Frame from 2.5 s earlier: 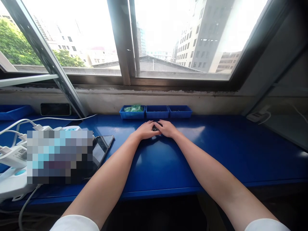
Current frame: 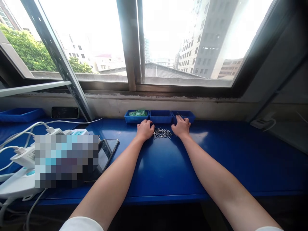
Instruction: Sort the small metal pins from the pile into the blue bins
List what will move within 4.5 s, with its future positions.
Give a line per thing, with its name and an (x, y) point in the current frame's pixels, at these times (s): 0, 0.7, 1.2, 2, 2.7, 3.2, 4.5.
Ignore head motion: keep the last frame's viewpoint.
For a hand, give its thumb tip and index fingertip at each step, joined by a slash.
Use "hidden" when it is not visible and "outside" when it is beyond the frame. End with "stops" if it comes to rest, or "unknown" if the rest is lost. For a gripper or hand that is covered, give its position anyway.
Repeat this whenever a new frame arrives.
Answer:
left hand: (154, 124)/(153, 123) (164, 137)/(159, 124) (165, 139)/(160, 126) (160, 126)/(160, 127) (163, 129)/(157, 125) (164, 134)/(159, 127) (167, 134)/(160, 126)
right hand: (174, 125)/(176, 116) (170, 125)/(169, 123) (164, 129)/(163, 130) (163, 124)/(163, 128) (172, 122)/(173, 115) (172, 126)/(176, 114) (167, 132)/(165, 131)

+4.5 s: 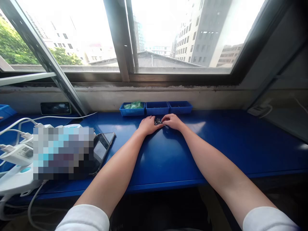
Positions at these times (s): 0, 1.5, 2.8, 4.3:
left hand: (164, 125)/(156, 118) (162, 124)/(157, 116) (156, 116)/(157, 118) (161, 126)/(156, 118)
right hand: (164, 123)/(162, 122) (162, 118)/(157, 117) (159, 116)/(159, 116) (159, 121)/(158, 121)

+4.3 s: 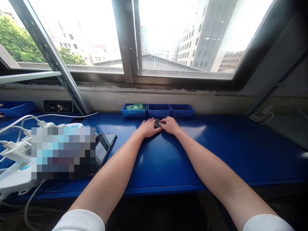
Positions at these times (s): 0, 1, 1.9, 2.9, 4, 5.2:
left hand: (162, 128)/(157, 120) (160, 126)/(158, 121) (158, 120)/(159, 122) (155, 119)/(155, 117) (155, 118)/(151, 119) (157, 120)/(158, 121)
right hand: (160, 123)/(159, 123) (163, 123)/(164, 123) (160, 117)/(161, 118) (171, 115)/(175, 107) (165, 126)/(169, 127) (160, 122)/(160, 121)

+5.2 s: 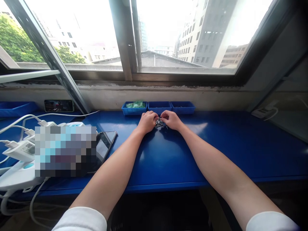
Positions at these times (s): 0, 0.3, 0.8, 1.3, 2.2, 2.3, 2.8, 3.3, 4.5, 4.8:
small metal pin: hidden (161, 118) (171, 104) hidden hidden hidden hidden hidden hidden hidden
small metal pin: hidden hidden hidden hidden hidden hidden hidden hidden (172, 110) (175, 101)
left hand: (158, 118)/(158, 118) (157, 117)/(159, 118) (152, 115)/(150, 114) (149, 114)/(146, 117) (163, 127)/(158, 117) (164, 127)/(159, 117) (163, 119)/(160, 112) (160, 118)/(163, 114) (150, 115)/(150, 114) (151, 116)/(150, 114)
right hand: (161, 119)/(161, 119) (162, 120)/(162, 119) (171, 113)/(171, 108) (173, 115)/(177, 105) (168, 121)/(169, 123) (168, 119)/(169, 122) (163, 116)/(161, 119) (161, 117)/(162, 119) (174, 112)/(171, 110) (176, 110)/(176, 103)

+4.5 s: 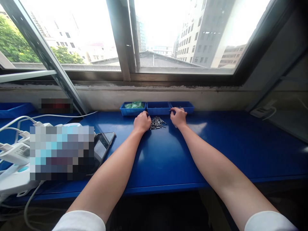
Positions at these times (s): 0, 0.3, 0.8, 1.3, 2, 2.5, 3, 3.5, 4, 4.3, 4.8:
small metal pin: (171, 110) (174, 101) hidden hidden hidden hidden hidden hidden hidden hidden hidden
left hand: (149, 116)/(149, 115) (150, 116)/(149, 115) (160, 125)/(154, 118) (162, 126)/(161, 120) (161, 132)/(158, 118) (162, 121)/(156, 115) (159, 119)/(160, 119) (154, 117)/(157, 117) (153, 112)/(153, 113) (154, 114)/(152, 116) (156, 116)/(154, 117)
right hand: (172, 112)/(170, 110) (174, 110)/(174, 103) (163, 117)/(163, 113) (161, 122)/(158, 122) (169, 120)/(170, 121) (165, 117)/(165, 119) (162, 115)/(162, 114) (160, 116)/(161, 117) (164, 113)/(164, 109) (161, 115)/(166, 106) (165, 113)/(163, 109)

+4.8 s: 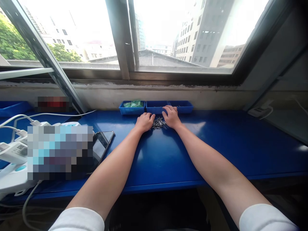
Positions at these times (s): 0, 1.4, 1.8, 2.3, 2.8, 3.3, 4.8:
left hand: (155, 115)/(153, 116) (159, 119)/(159, 115) (158, 120)/(158, 119) (157, 116)/(158, 118) (154, 116)/(154, 114) (155, 118)/(152, 118) (161, 123)/(159, 116)
right hand: (164, 112)/(162, 109) (163, 117)/(161, 118) (161, 116)/(159, 113) (159, 116)/(159, 116) (161, 114)/(161, 108) (159, 118)/(164, 106) (160, 118)/(160, 119)

